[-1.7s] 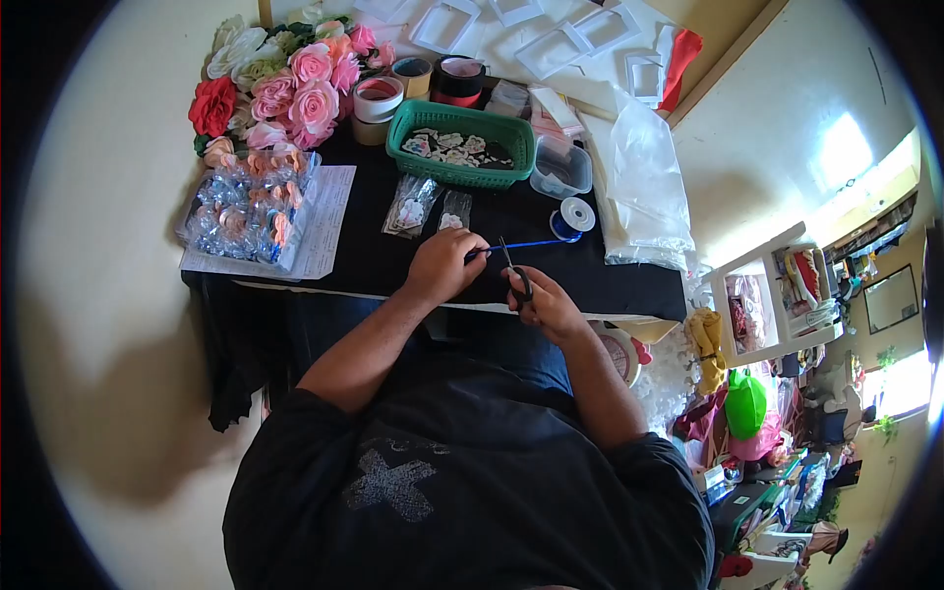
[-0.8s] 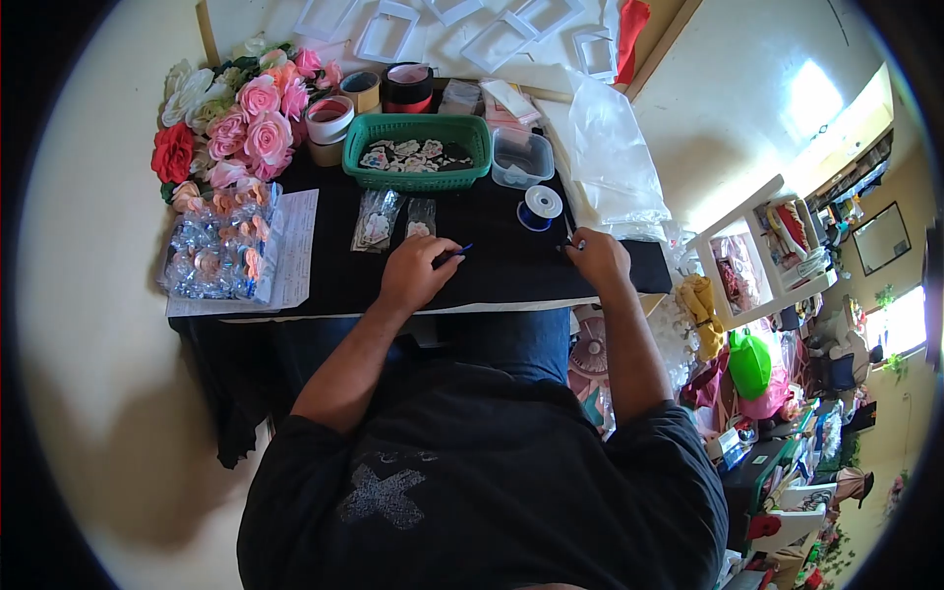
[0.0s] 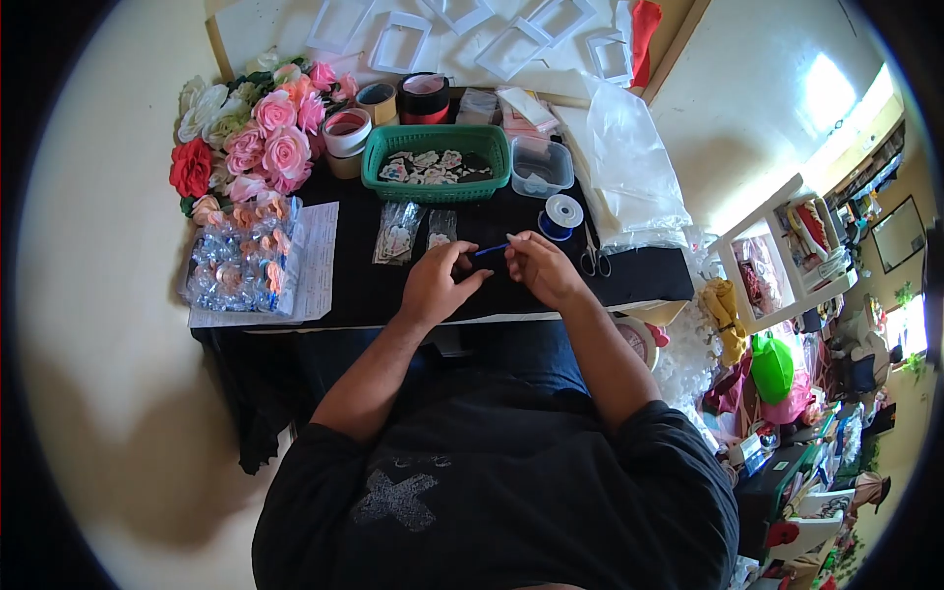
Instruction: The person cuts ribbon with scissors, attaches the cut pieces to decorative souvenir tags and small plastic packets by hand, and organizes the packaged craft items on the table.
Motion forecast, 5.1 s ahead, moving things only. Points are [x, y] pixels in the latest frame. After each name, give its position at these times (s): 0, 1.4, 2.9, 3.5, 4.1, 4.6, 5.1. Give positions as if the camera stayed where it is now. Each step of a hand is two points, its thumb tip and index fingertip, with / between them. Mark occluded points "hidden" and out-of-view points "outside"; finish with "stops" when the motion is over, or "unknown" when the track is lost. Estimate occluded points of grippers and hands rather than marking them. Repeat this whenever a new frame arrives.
short blue ribbon piece: [491, 248] [535, 255] [535, 239] [467, 257] [455, 261] stops
small light-blue souvenir tag: hidden hidden [549, 155] [422, 251] [435, 262] stops
left hand: [483, 276]/[474, 251] [534, 186]/[538, 175] [562, 154]/[551, 155] [429, 255]/[429, 255] [441, 269]/[437, 268] stops
right hand: [519, 237]/[515, 243] [538, 231]/[536, 238] [540, 228]/[536, 237] [457, 264]/[455, 258] [461, 268]/[465, 265] stops

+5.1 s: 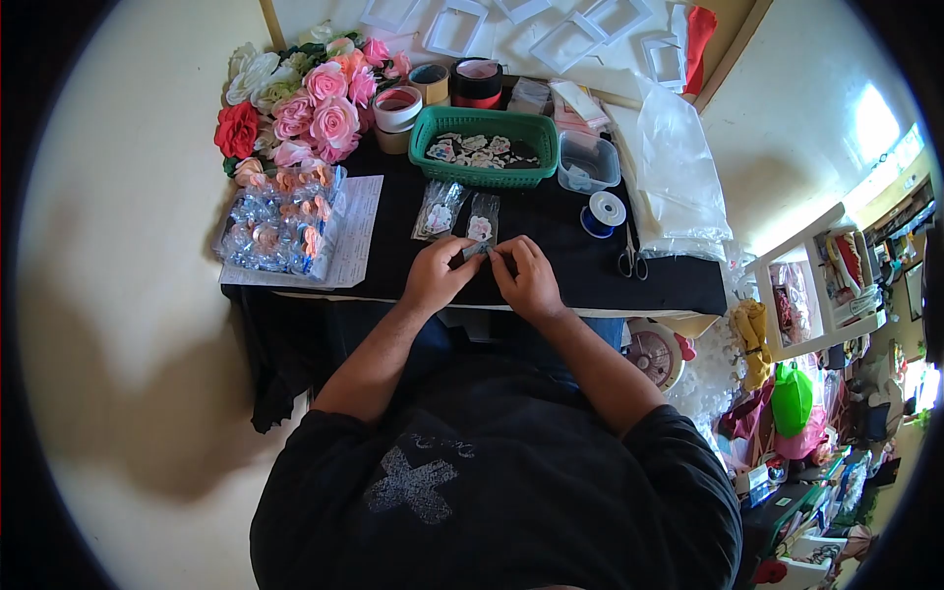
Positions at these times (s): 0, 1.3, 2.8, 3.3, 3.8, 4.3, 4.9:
small light-blue souvenir tag: [474, 251] [471, 255] [468, 253] [471, 255] [476, 260] [484, 260] [507, 257]
right hand: [497, 259]/[502, 253] [491, 260]/[498, 254] [500, 249]/[502, 249] [486, 266]/[493, 259] [483, 273]/[489, 260] [488, 268]/[489, 259] [499, 254]/[500, 252]

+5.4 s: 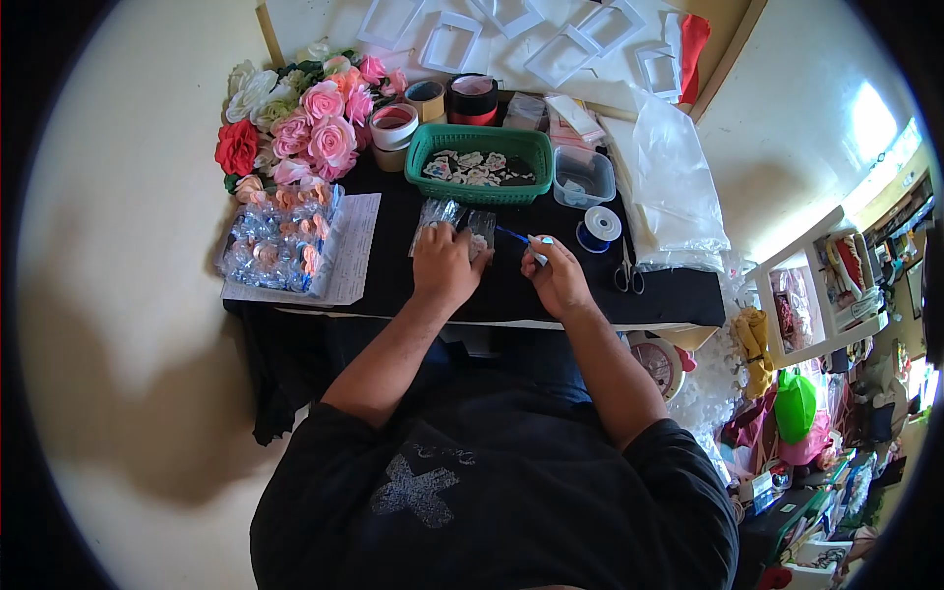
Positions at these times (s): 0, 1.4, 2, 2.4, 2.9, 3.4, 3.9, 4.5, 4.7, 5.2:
short blue ribbon piece: [513, 236] [507, 245] [503, 247] [501, 247] [498, 248] [498, 250] [500, 255] [502, 251] stops
small clear souvenir packet: [479, 235] [504, 248] [505, 251] [508, 255] stops
left hand: [485, 253]/[468, 237] [495, 251]/[501, 253] [489, 249]/[499, 251] [493, 252]/[499, 251] [491, 253]/[499, 251] [494, 256]/[500, 250] [493, 258]/[498, 252] [494, 247]/[496, 244] [497, 248]/[489, 239] [492, 246]/[496, 247]
right hand: [537, 241]/[534, 243] [523, 247]/[523, 246] [520, 248]/[518, 246] [520, 251]/[518, 248] [517, 253]/[514, 249] [519, 253]/[514, 249] [512, 255]/[508, 254] [519, 253]/[515, 253] stops

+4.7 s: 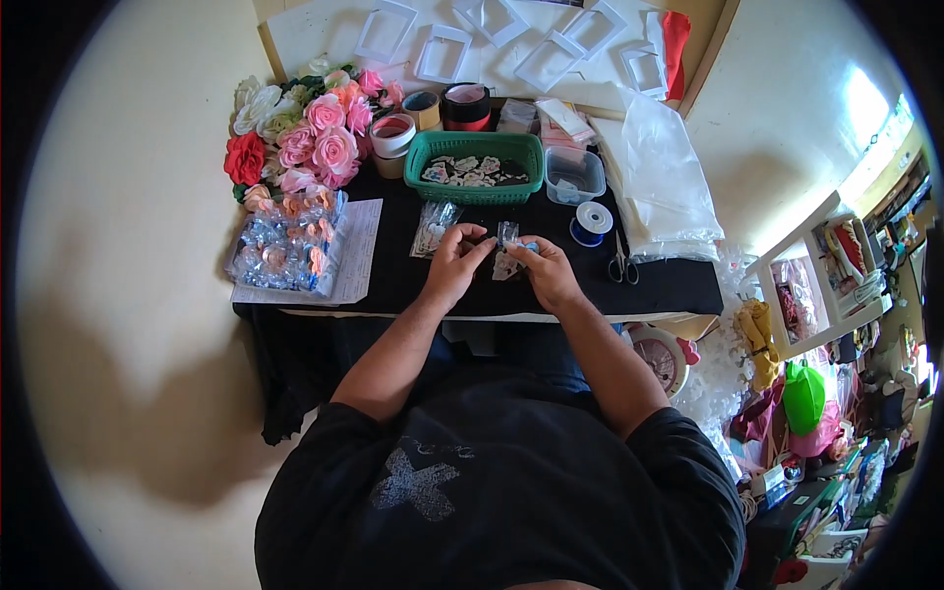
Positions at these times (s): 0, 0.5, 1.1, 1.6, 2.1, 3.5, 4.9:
small clear souvenir packet: [506, 254] [502, 253] [499, 257] [497, 256] [496, 257] [494, 258] [270, 269]
left hand: [492, 243]/[485, 236] [488, 242]/[492, 243] [490, 246]/[493, 247] [489, 244]/[491, 245] [490, 246]/[492, 249] [488, 254]/[491, 253] [281, 286]/[273, 283]
right hand: [514, 246]/[511, 245] [513, 245]/[509, 245] [507, 250]/[505, 244] [507, 249]/[504, 241] [503, 256]/[503, 255] [497, 256]/[502, 256] [284, 266]/[287, 254]

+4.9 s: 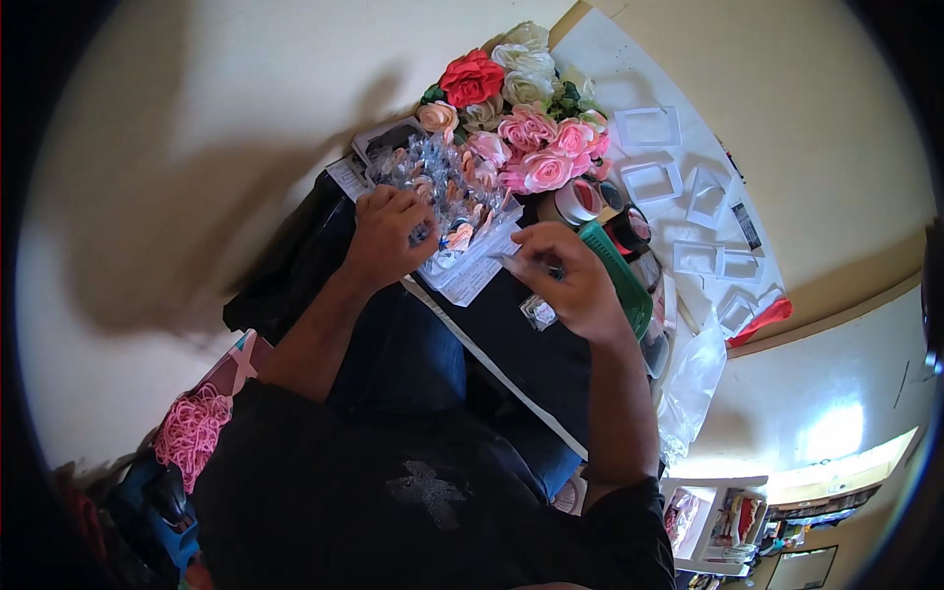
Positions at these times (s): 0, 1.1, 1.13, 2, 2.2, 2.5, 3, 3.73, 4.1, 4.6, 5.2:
black-handled scissors: [629, 431] [629, 431] [629, 431] [629, 431] [629, 431] [630, 434] [631, 441] [592, 429] [590, 407] [590, 400] [584, 398]
small clear souvenir packet: [512, 260] [449, 239] [451, 239] [458, 236] hidden hidden hidden hidden hidden hidden hidden
short blue ribbon piece: hidden hidden hidden hidden hidden hidden hidden [616, 385] [604, 379] [597, 373] [594, 369]
left hand: [430, 237]/[427, 227] [427, 232]/[422, 223] [427, 232]/[422, 223] [438, 222]/[436, 213] [444, 221]/[445, 214] [561, 372]/[568, 368] [623, 440]/[630, 421] [608, 383]/[606, 378] [592, 373]/[592, 367] [587, 371]/[588, 364] [584, 370]/[585, 363]
right hand: [518, 267]/[525, 258] [460, 256]/[452, 253] [460, 256]/[452, 253] [486, 265]/[481, 244] [547, 326]/[547, 313] [626, 412]/[627, 406] [630, 448]/[634, 444] [602, 438]/[594, 423] [603, 407]/[583, 403] [599, 399]/[584, 395] [588, 399]/[580, 395]

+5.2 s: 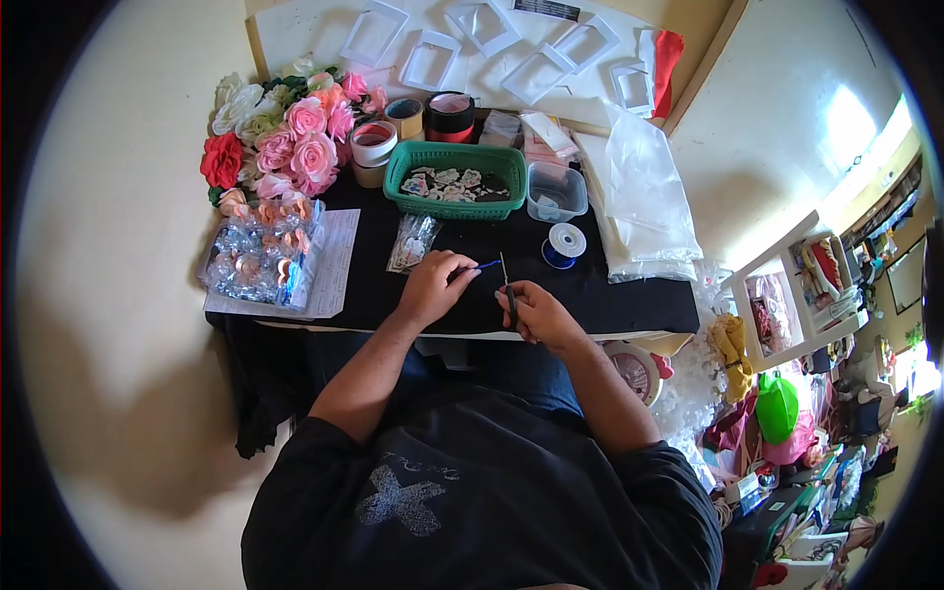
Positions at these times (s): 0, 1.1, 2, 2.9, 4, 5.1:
black-handled scissors: [509, 295] [601, 287] stops
short blue ribbon piece: [485, 265] [493, 278] [531, 254] [541, 245] stops
left hand: [475, 275]/[472, 267] [482, 284]/[484, 277] outside/[744, 442] [552, 207]/[546, 195] [558, 214]/[554, 202] [565, 183]/[553, 180]
right hand: [501, 297]/[502, 296] [501, 286]/[503, 275] [539, 265]/[536, 267] [545, 260]/[542, 260] [547, 254]/[545, 257] [549, 254]/[544, 250]

